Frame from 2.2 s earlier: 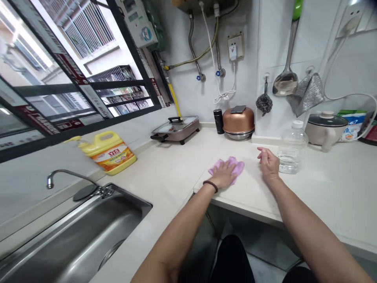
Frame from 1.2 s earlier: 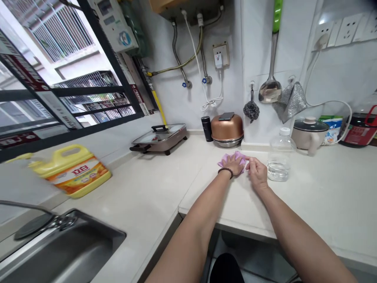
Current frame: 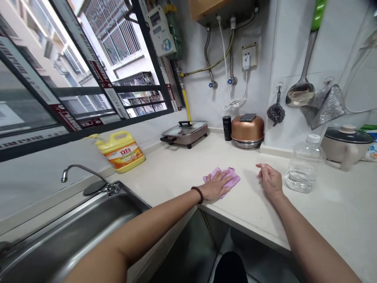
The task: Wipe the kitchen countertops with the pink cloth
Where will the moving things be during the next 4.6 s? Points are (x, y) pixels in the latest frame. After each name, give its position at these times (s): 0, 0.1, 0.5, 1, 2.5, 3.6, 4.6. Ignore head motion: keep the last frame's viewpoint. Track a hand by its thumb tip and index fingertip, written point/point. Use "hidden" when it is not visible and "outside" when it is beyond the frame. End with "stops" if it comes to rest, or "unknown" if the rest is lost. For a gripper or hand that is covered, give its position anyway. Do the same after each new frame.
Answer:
pink cloth: (223, 180) (222, 174) (226, 154) (225, 149) (209, 150) (190, 164) (234, 157)
left hand: (230, 187)/(234, 176) (230, 180)/(233, 170) (234, 156)/(233, 151) (233, 150)/(232, 146) (216, 150)/(215, 146) (199, 164)/(199, 158) (242, 160)/(242, 154)
right hand: (262, 164)/(256, 167) (260, 165)/(254, 168) (254, 167)/(249, 171) (252, 168)/(248, 173) (252, 171)/(249, 175) (252, 169)/(248, 173) (257, 167)/(253, 172)

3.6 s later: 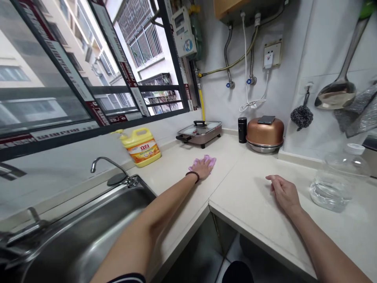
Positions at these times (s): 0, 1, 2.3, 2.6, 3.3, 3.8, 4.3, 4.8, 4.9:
pink cloth: (203, 164) (248, 160) (256, 187) (261, 178) (269, 163) (245, 166) (270, 203) (254, 194) (239, 183)
left hand: (213, 166)/(212, 159) (257, 164)/(257, 158) (267, 198)/(267, 183) unknown
right hand: (272, 176)/(266, 180) (277, 175)/(272, 179) (275, 175)/(268, 179) (280, 172)/(274, 180) (283, 171)/(275, 176) (287, 170)/(277, 171) (293, 170)/(281, 170) stops

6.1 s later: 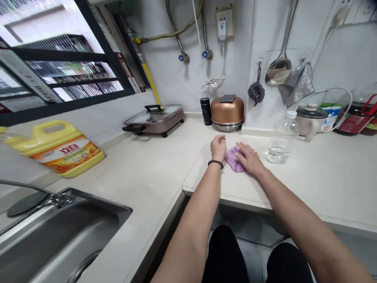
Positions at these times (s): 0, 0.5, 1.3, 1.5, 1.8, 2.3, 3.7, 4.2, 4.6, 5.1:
pink cloth: (236, 159) (269, 186) (234, 189) (260, 192) (342, 188) hidden (367, 174) (321, 174) (347, 189) (354, 169)
left hand: (226, 141)/(229, 136) (228, 142)/(230, 140) (228, 142)/(230, 139) (228, 142)/(230, 139) (230, 144)/(232, 141) (240, 145)/(243, 142) (240, 142)/(239, 149) (241, 143)/(240, 149) (239, 144)/(238, 150) (244, 146)/(243, 153)
right hand: (236, 154)/(236, 145) (264, 191)/(266, 191) (230, 197)/(231, 193) (257, 201)/(257, 197) (339, 191)/(334, 189) unknown

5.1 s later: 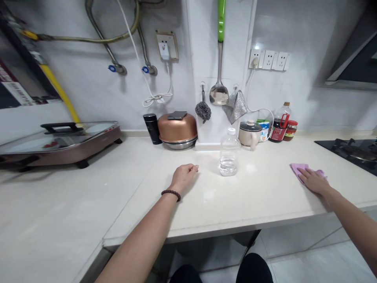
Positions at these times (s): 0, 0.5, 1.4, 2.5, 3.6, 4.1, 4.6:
pink cloth: (284, 169) (286, 157) (262, 177) hidden (244, 191) (337, 187) hidden

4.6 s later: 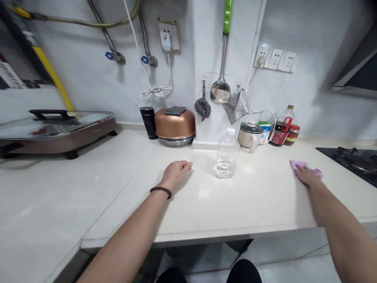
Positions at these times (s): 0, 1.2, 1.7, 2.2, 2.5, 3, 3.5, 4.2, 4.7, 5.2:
pink cloth: hidden (255, 182) (245, 156) (247, 176) (233, 196) (201, 175) (232, 164) (192, 159) (224, 171) (246, 175)
clear plastic water bottle: (227, 155) (227, 155) (227, 155) (227, 155) (227, 155) (228, 156) (258, 153) (262, 151) stops
left hand: (191, 163)/(189, 172) (194, 165)/(194, 173) (193, 166)/(193, 174) (192, 164)/(192, 172) (191, 161)/(191, 169) (186, 160)/(188, 167) (189, 162)/(189, 169) (188, 159)/(191, 164) stops

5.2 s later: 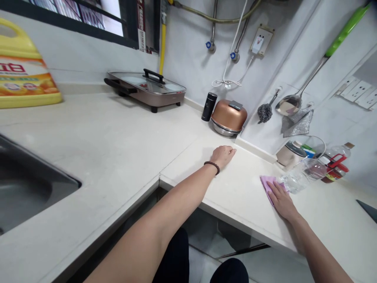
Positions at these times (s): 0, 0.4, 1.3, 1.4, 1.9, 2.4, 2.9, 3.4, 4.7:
pink cloth: (273, 188) (264, 167) (262, 186) (262, 189) (292, 213) (222, 185) (273, 205) (290, 213) hidden
right hand: (269, 192)/(265, 182) (259, 168)/(260, 163) unknown

